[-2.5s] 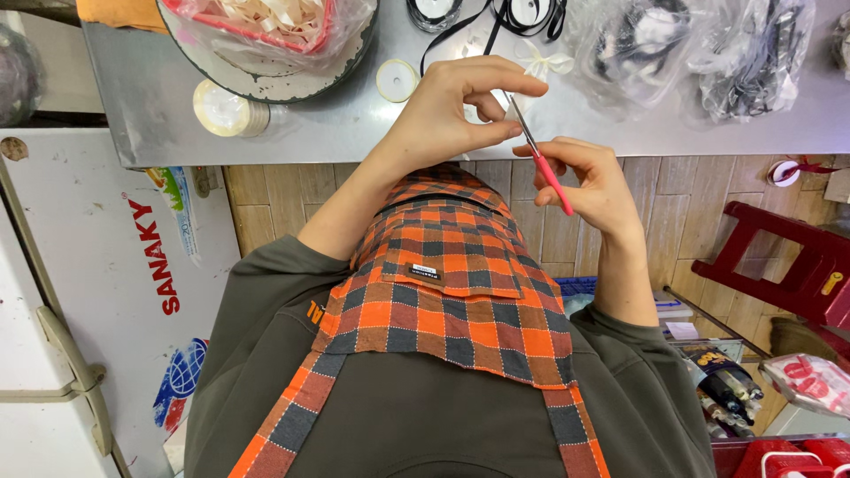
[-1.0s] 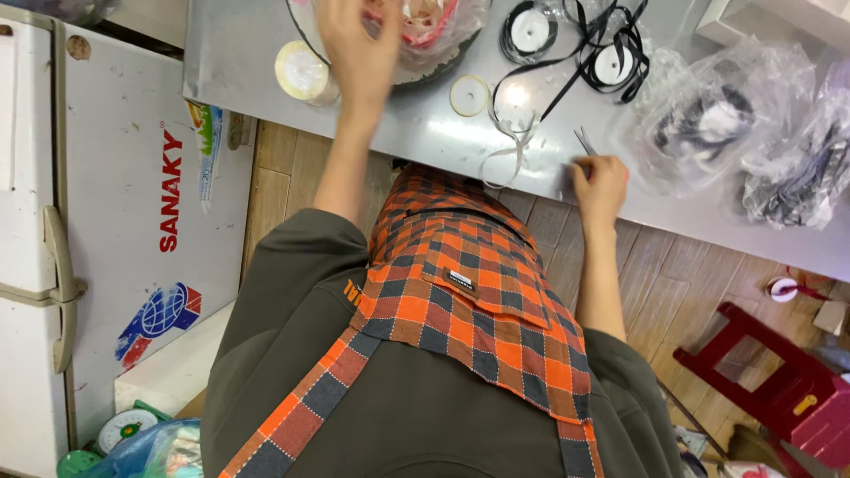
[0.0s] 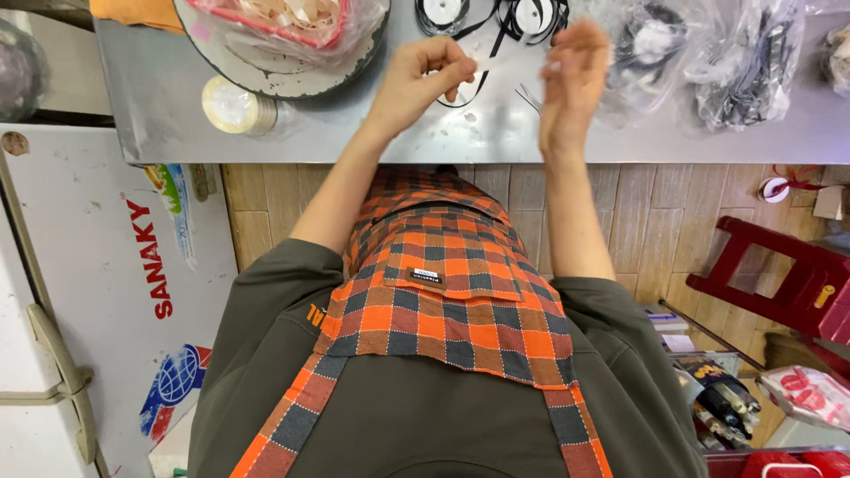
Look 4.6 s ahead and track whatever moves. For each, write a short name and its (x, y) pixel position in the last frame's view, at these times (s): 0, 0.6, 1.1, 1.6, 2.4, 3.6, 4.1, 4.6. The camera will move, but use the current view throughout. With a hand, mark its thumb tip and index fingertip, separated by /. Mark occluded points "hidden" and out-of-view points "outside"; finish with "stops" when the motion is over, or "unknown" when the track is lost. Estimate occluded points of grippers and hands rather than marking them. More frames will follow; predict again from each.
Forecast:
cream satin ribbon piece: (511, 64) (543, 61) (540, 92) (549, 62) (544, 82) (535, 102) (547, 86) (547, 93)
left hand: (470, 68)/(467, 75) (490, 48)/(487, 57) (509, 90)/(512, 92) (527, 81)/(540, 61) (532, 96)/(545, 74) (528, 93)/(511, 67) (536, 89)/(536, 76) (535, 93)/(518, 27)
right hand: (563, 55)/(579, 30) (595, 83)/(571, 88) (606, 86)/(583, 85) (561, 83)/(564, 69) (548, 80)/(538, 75) (540, 110)/(549, 96) (538, 84)/(564, 78) (560, 90)/(578, 87)

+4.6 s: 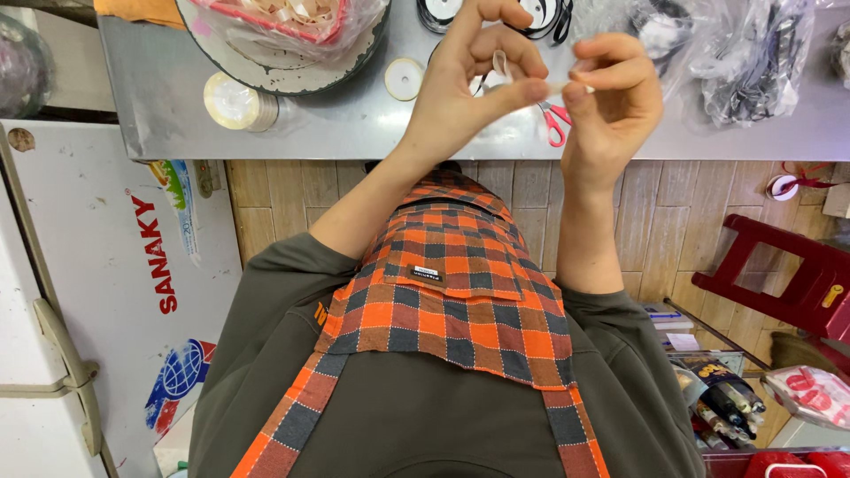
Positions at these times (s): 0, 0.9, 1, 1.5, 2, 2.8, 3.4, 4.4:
cream satin ribbon piece: (555, 90) (545, 83) (541, 85) (534, 82) (539, 88) (562, 72) (592, 75) (539, 79)
left hand: (543, 91)/(527, 23) (510, 66)/(541, 34) (513, 66)/(539, 32) (516, 66)/(522, 53) (521, 69)/(529, 52) (544, 91)/(528, 34) (519, 112)/(500, 62) (515, 71)/(515, 52)
right hand: (569, 88)/(587, 84) (537, 86)/(552, 77) (531, 86)/(548, 81) (524, 89)/(543, 74) (584, 78)/(578, 61) (617, 43)/(626, 18) (626, 26)/(651, 22) (556, 58)/(564, 45)

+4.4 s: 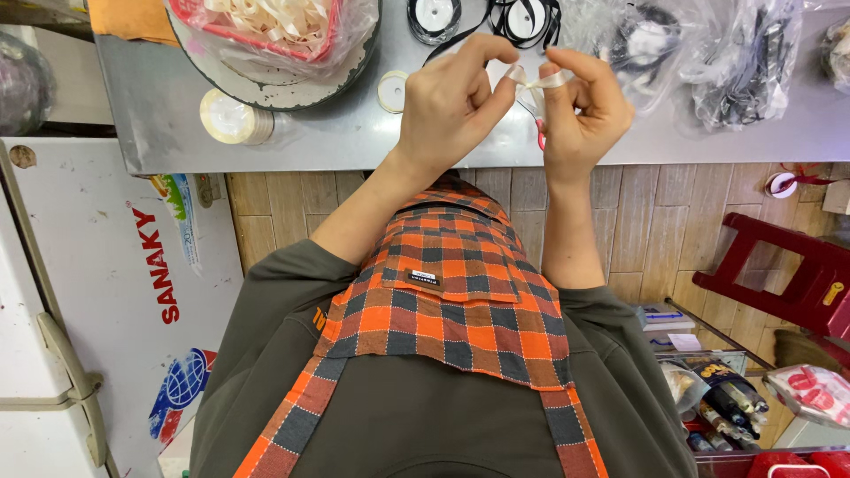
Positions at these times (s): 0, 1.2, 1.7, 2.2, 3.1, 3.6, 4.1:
red-handled scissors: (538, 127) (538, 127) (538, 127) (543, 112) (528, 160) (523, 159) (527, 140)
cream satin ribbon piece: (533, 85) (508, 92) (549, 92) (514, 54) (514, 54) (515, 63) (305, 3)
left hand: (508, 77)/(507, 60) (485, 79)/(478, 42) (514, 116)/(506, 74) (511, 101)/(482, 74) (494, 121)/(515, 85) (492, 138)/(516, 95) (319, 35)/outside
right hand: (549, 64)/(556, 51) (552, 114)/(567, 86) (554, 80)/(564, 80) (543, 125)/(553, 101) (531, 197)/(515, 151) (518, 193)/(517, 159) (521, 154)/(538, 130)

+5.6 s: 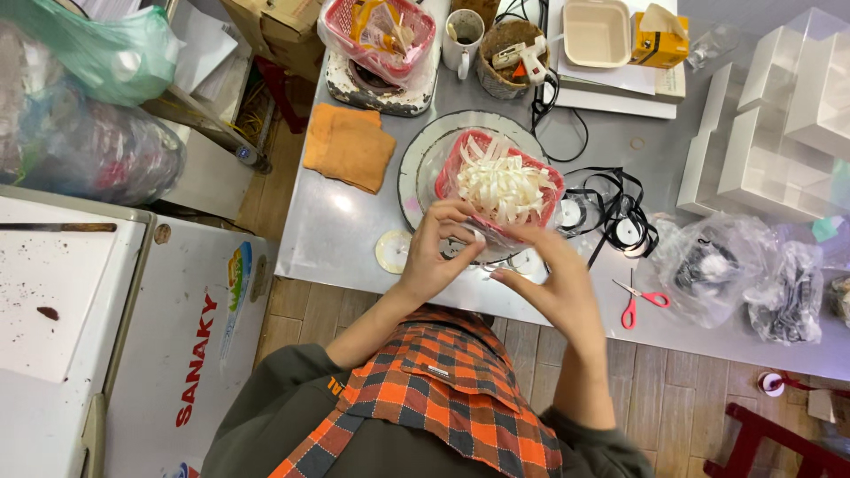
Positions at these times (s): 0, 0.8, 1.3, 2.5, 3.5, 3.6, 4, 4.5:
cream satin ribbon piece: (479, 239) (612, 274) (625, 268) (614, 250) (598, 251) (598, 251) (600, 253) (600, 263)
left hand: (479, 246)/(462, 218) (571, 274)/(566, 268) (598, 266)/(589, 270) (611, 247)/(613, 251) (592, 263)/(606, 243) (590, 265)/(606, 244) (595, 271)/(610, 250) (599, 257)/(593, 227)
right hand: (495, 272)/(510, 231) (649, 269)/(646, 282) (635, 266)/(634, 266) (625, 258)/(622, 250) (597, 247)/(588, 243) (596, 253)/(588, 247) (599, 254)/(591, 250) (610, 271)/(611, 262)

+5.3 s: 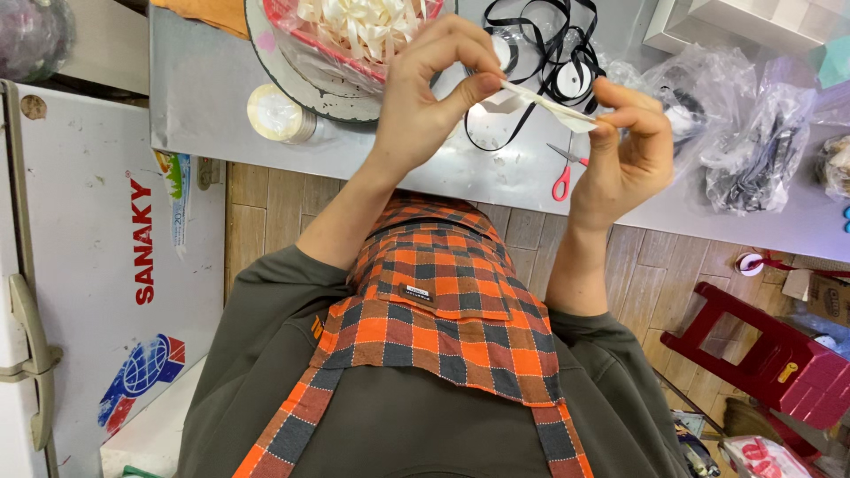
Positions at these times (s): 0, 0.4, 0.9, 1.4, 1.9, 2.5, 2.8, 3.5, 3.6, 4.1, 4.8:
cream satin ribbon piece: (551, 106) (528, 99) (535, 112) (549, 120) (554, 128) (581, 133) (577, 136) (552, 138) (558, 140) (555, 142) (568, 136)
left hand: (502, 83)/(491, 78) (538, 117)/(523, 51) (537, 124)/(524, 66) (535, 130)/(532, 62) (540, 139)/(528, 68) (541, 169)/(569, 90) (546, 135)/(572, 104) (541, 114)/(533, 103) (544, 122)/(537, 113) (544, 127)/(531, 123) (542, 152)/(540, 97)
right hand: (592, 118)/(606, 114) (582, 115)/(599, 118) (531, 126)/(541, 105) (552, 123)/(551, 117) (552, 135)/(557, 124) (592, 139)/(589, 139) (590, 144)/(585, 143) (596, 134)/(611, 124) (601, 136)/(610, 122) (593, 123)/(584, 111) (619, 118)/(628, 148)

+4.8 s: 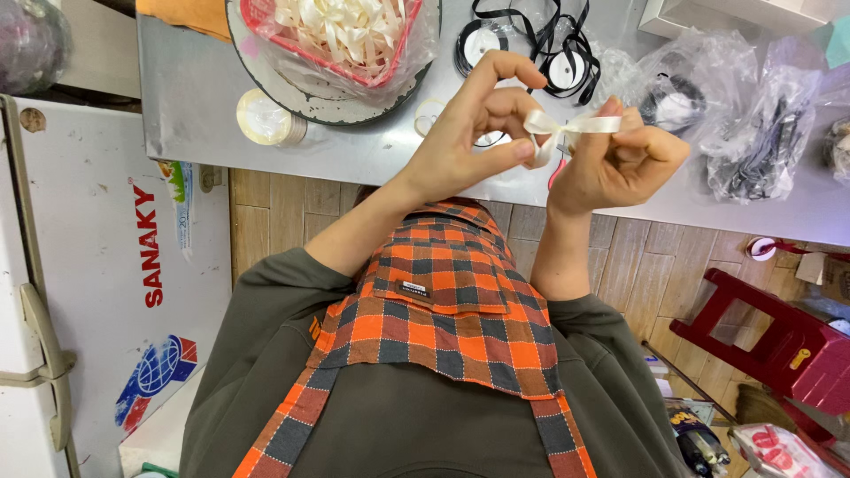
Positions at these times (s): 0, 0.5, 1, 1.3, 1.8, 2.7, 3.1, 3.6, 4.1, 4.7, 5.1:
cream satin ribbon piece: (562, 127) (568, 132) (533, 113) (535, 117) (533, 114) (527, 107) (536, 111) (533, 111) (521, 121) (538, 103) (557, 111)
left hand: (535, 145)/(531, 88) (522, 151)/(515, 99) (518, 101)/(520, 77) (519, 101)/(516, 83) (512, 96)/(500, 80) (507, 97)/(509, 85) (519, 91)/(514, 82) (513, 101)/(501, 108) (507, 105)/(505, 67) (514, 125)/(508, 72) (532, 152)/(519, 107)
right hand: (615, 107)/(625, 138) (604, 102)/(640, 119) (549, 95)/(569, 97) (552, 97)/(576, 105) (560, 109)/(572, 156) (546, 99)/(548, 90) (561, 99)/(582, 113) (562, 112)/(577, 147) (521, 127)/(533, 109) (539, 109)/(554, 103) (562, 114)/(570, 104)

